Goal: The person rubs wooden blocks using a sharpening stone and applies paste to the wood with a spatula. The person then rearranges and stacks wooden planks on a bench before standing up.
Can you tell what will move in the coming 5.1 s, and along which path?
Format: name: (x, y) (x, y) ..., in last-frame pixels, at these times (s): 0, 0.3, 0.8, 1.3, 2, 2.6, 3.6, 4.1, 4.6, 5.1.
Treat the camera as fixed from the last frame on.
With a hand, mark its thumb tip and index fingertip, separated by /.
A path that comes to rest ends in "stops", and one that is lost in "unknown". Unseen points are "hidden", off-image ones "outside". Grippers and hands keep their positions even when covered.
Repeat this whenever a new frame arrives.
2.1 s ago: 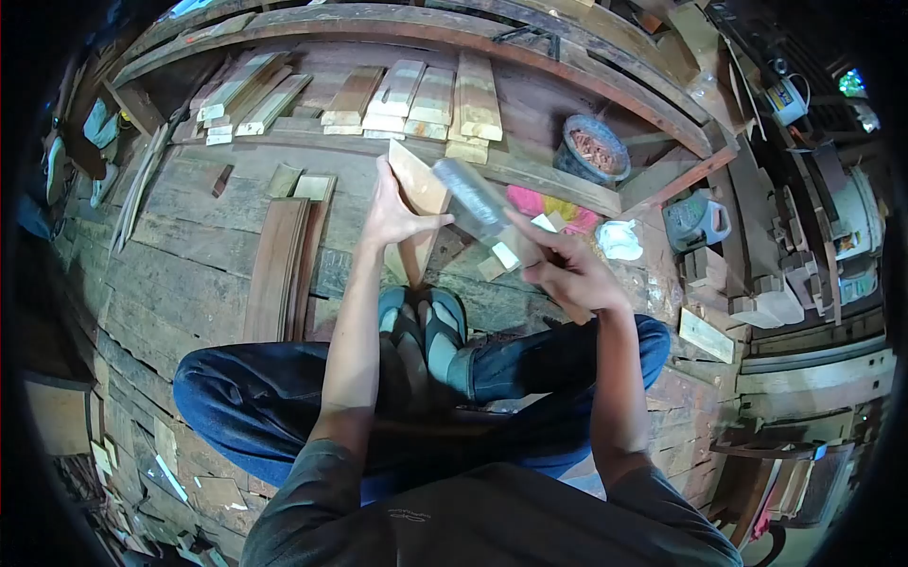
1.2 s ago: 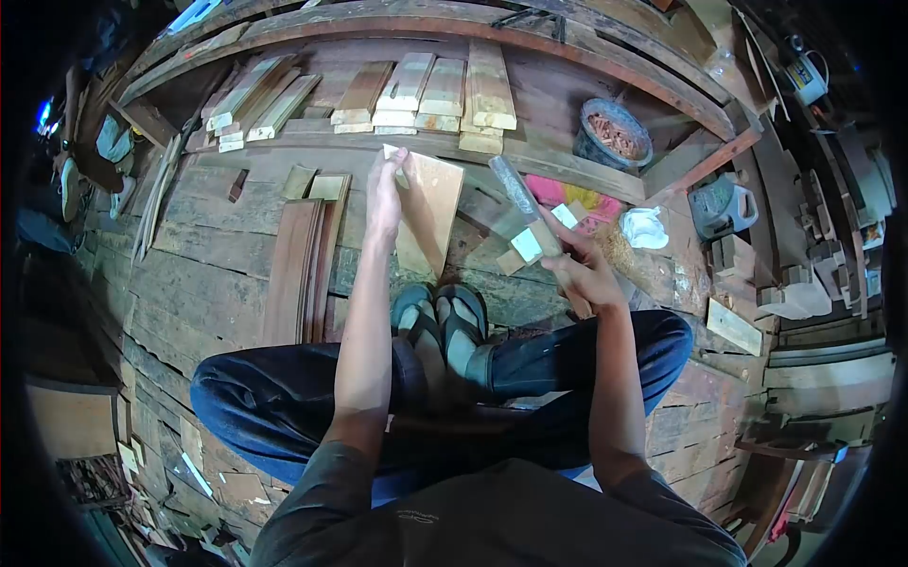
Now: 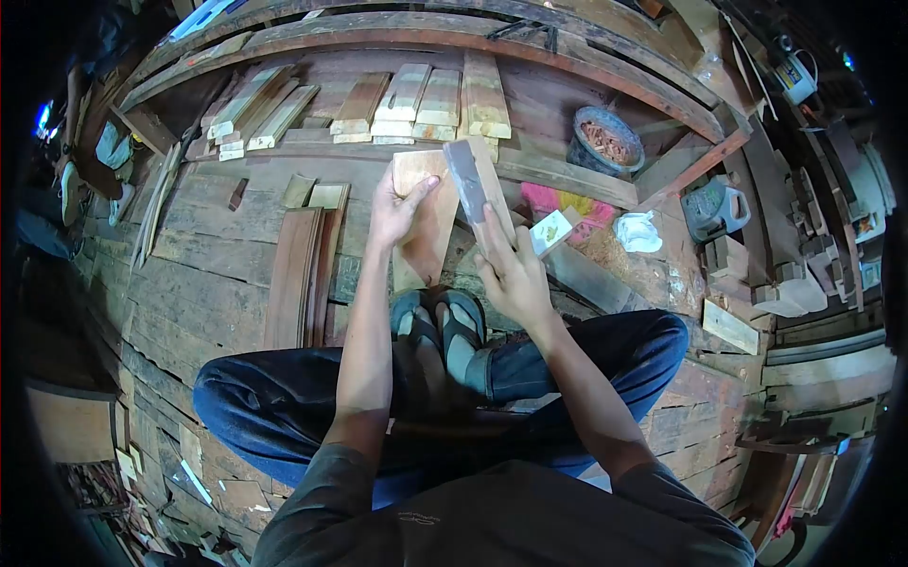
short light wooden plank: (428, 215) (432, 217) (405, 212) (404, 214) (391, 215) (389, 215) (386, 212) (384, 209) (405, 200) (409, 194)
sharpening stone on a wooden handle: (480, 203) (478, 209) (450, 176) (440, 218) (408, 137) (414, 170) (398, 215) (399, 224) (385, 199) (380, 178)
left hand: (434, 180)/(424, 160) (425, 177)/(420, 161) (345, 173)/(362, 161) (355, 173)/(377, 160) (342, 176)/(370, 160) (340, 182)/(356, 166) (322, 184)/(357, 169) (320, 190)/(345, 175) (326, 186)/(359, 174) (326, 190)/(363, 177)
right hand: (482, 255)/(489, 206) (470, 261)/(477, 216) (443, 235)/(455, 187) (433, 259)/(441, 222) (404, 192)/(421, 139) (412, 226)/(419, 179) (400, 264)/(400, 226) (405, 269)/(403, 232) (391, 248)/(388, 209) (385, 227)/(379, 188)

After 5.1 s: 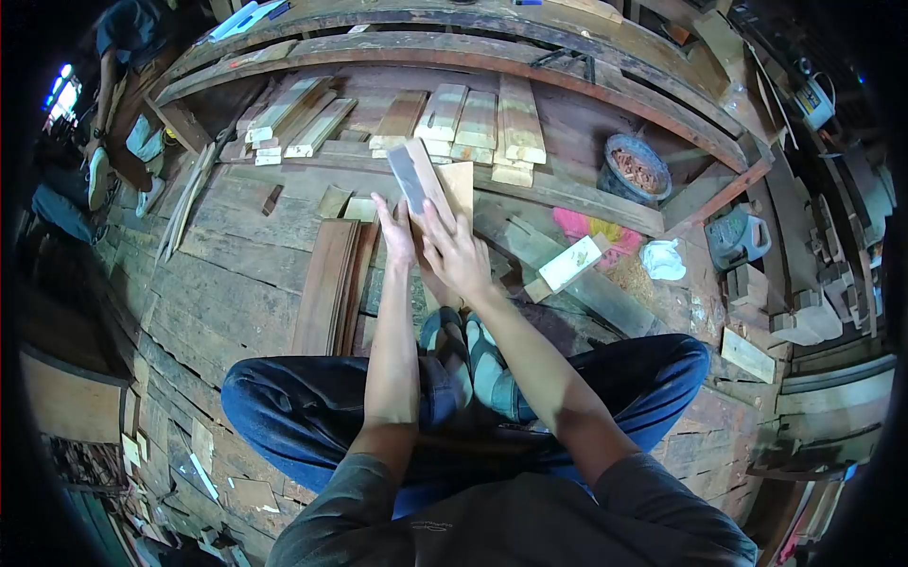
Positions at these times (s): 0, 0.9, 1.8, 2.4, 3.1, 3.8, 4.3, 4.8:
short light wooden plank: (448, 213) (442, 218) (428, 228) (420, 225) (421, 226) (420, 225) (423, 227) (416, 233)
sharpening stone on a wooden handle: (426, 196) (441, 228) (443, 213) (447, 207) (450, 237) (452, 236) (451, 214) (473, 233)
left hand: (368, 203)/(402, 193) (369, 200)/(407, 190) (367, 200)/(394, 190) (370, 199)/(403, 186) (367, 197)/(396, 186) (363, 200)/(392, 188) (392, 190)/(401, 181) (371, 182)/(377, 187)
right hand: (427, 243)/(424, 206) (450, 268)/(443, 237) (440, 258)/(444, 223) (443, 252)/(451, 215) (447, 278)/(453, 243) (445, 275)/(456, 239) (450, 267)/(460, 229) (471, 278)/(482, 240)

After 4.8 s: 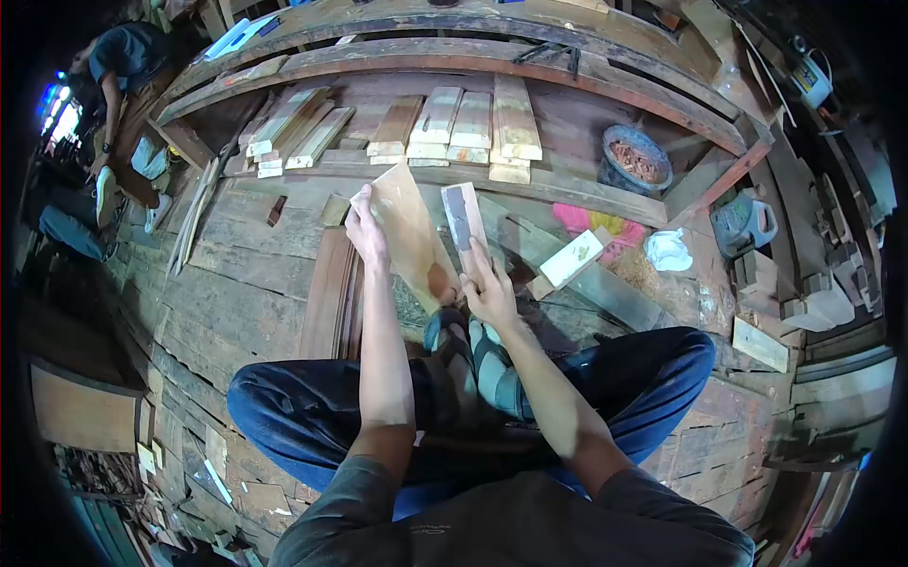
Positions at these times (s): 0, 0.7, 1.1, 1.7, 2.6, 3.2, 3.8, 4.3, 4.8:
short light wooden plank: (411, 235) (413, 239) (406, 240) (417, 236) (426, 244) (425, 248) (433, 237) (445, 241) (450, 254)
sharpening stone on a wooden handle: (467, 232) (443, 226) (427, 223) (432, 220) (434, 228) (438, 220) (468, 208) (478, 197) (460, 208)
left hand: (363, 188)/(371, 193) (390, 192)/(411, 180) (350, 188)/(400, 185) (364, 188)/(403, 183) (419, 226)/(420, 206) (416, 224)/(416, 200) (427, 225)/(429, 204) (444, 222)/(446, 195) (445, 226)/(447, 198)
right hand: (467, 277)/(476, 240) (444, 277)/(453, 236) (431, 272)/(437, 229) (443, 273)/(445, 232) (437, 272)/(464, 243) (439, 271)/(465, 241) (454, 252)/(482, 234) (460, 244)/(483, 228) (466, 260)/(479, 229)

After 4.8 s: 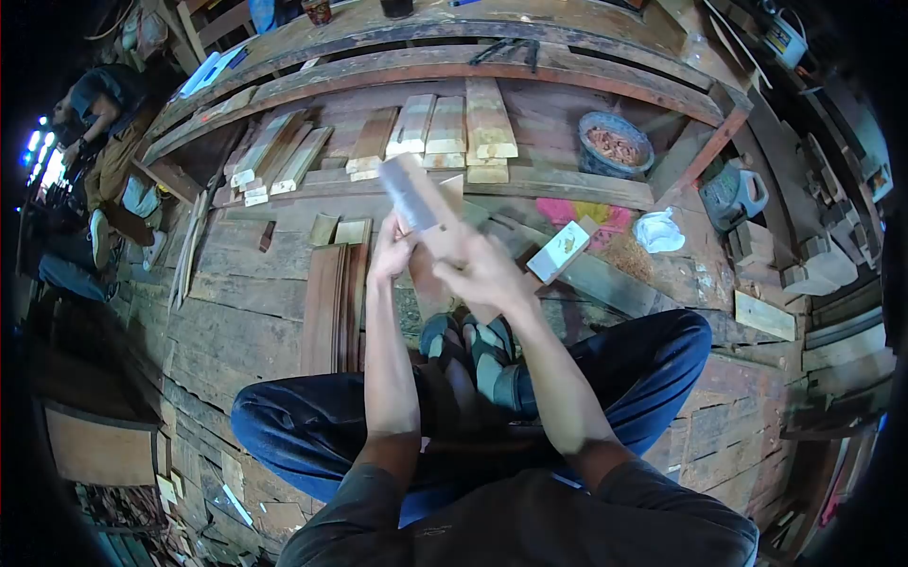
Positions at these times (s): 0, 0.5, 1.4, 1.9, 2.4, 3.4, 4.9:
short light wooden plank: (430, 262) (445, 254) (459, 237) (465, 223) (448, 234) (465, 221) (451, 220)
sharpening stone on a wooden handle: (428, 217) (463, 217) (496, 240) (521, 216) (482, 236) (524, 218) (495, 214)
left hand: (421, 235)/(421, 207) (441, 240)/(438, 206) (461, 244)/(469, 215) (463, 236)/(466, 206) (457, 239)/(462, 219) (465, 235)/(465, 207) (452, 235)/(456, 214)
right hand: (440, 267)/(451, 234) (483, 261)/(484, 230) (515, 288)/(530, 260) (519, 258)/(527, 240) (507, 284)/(511, 253) (530, 255)/(539, 236) (502, 261)/(513, 243)

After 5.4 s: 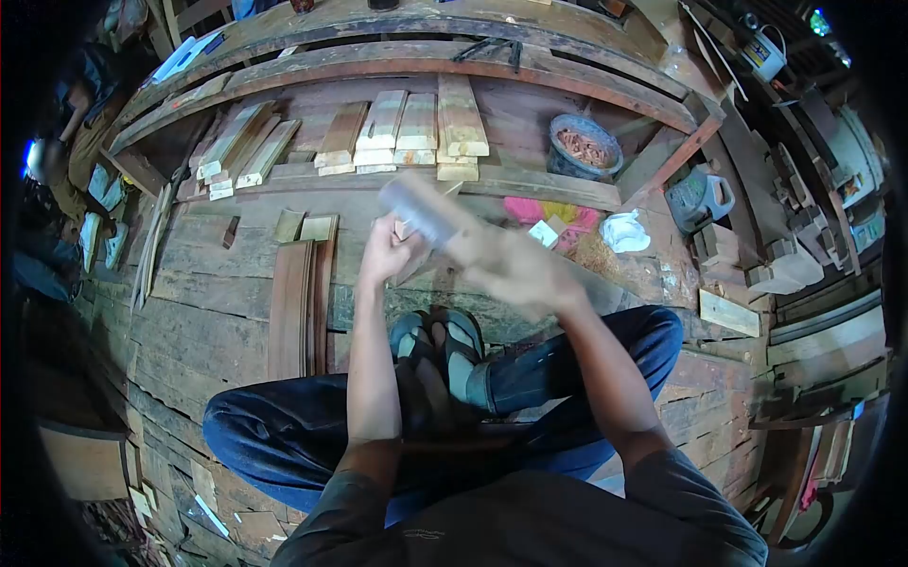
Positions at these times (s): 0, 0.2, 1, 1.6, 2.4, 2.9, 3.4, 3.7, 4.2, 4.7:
short light wooden plank: (414, 230) (419, 216) (413, 219) (409, 217) (400, 214) (410, 213) (417, 209) (425, 211) (416, 210) (390, 202)
sharpening stone on a wooden handle: (447, 230) (468, 215) (530, 201) (510, 218) (505, 223) (503, 224) (481, 209) (484, 248) (465, 245) (444, 256)
left hand: (420, 235)/(424, 207) (421, 236)/(425, 213) (410, 205)/(395, 180) (397, 200)/(392, 181) (388, 203)/(368, 175) (439, 230)/(399, 171) (454, 224)/(383, 185) (462, 222)/(391, 195) (459, 211)/(384, 202) (431, 199)/(361, 201)
right hand: (471, 273)/(480, 249) (470, 266)/(475, 237) (530, 226)/(536, 228) (512, 243)/(514, 242) (508, 250)/(509, 244) (507, 252)/(506, 240) (493, 259)/(505, 199) (477, 301)/(501, 241) (455, 293)/(481, 239) (443, 299)/(462, 247)

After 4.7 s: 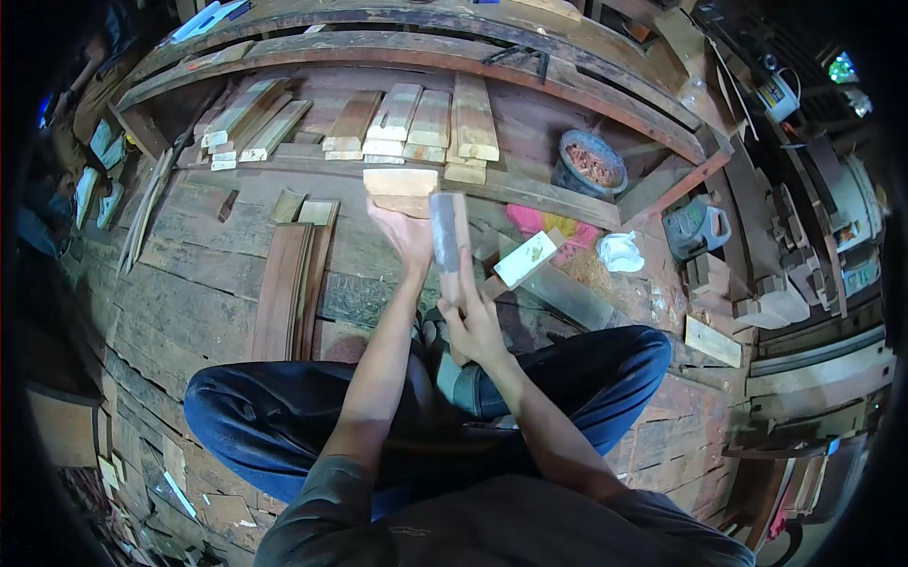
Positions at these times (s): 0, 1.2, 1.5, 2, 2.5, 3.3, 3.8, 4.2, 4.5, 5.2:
short light wooden plank: (402, 194) (385, 193) (375, 197) (372, 194) (376, 188) (375, 187) (364, 182) (369, 182) (371, 189) (395, 194)
sharpening stone on a wooden handle: (453, 255) (424, 175) (415, 185) (408, 171) (417, 190) (415, 175) (405, 196) (405, 167) (409, 164) (437, 176)
left hand: (443, 196)/(372, 189) (427, 197)/(362, 191) (413, 197)/(359, 192) (411, 197)/(361, 193) (423, 195)/(361, 184) (416, 194)/(360, 184) (409, 193)/(354, 182) (410, 189)/(357, 180) (409, 196)/(358, 185) (433, 213)/(378, 186)
right hand: (446, 298)/(471, 248) (423, 231)/(442, 173) (424, 237)/(435, 174) (405, 226)/(427, 166) (413, 249)/(434, 190) (417, 227)/(436, 167) (410, 247)/(429, 183) (408, 222)/(426, 160) (414, 222)/(427, 162) (433, 228)/(457, 167)

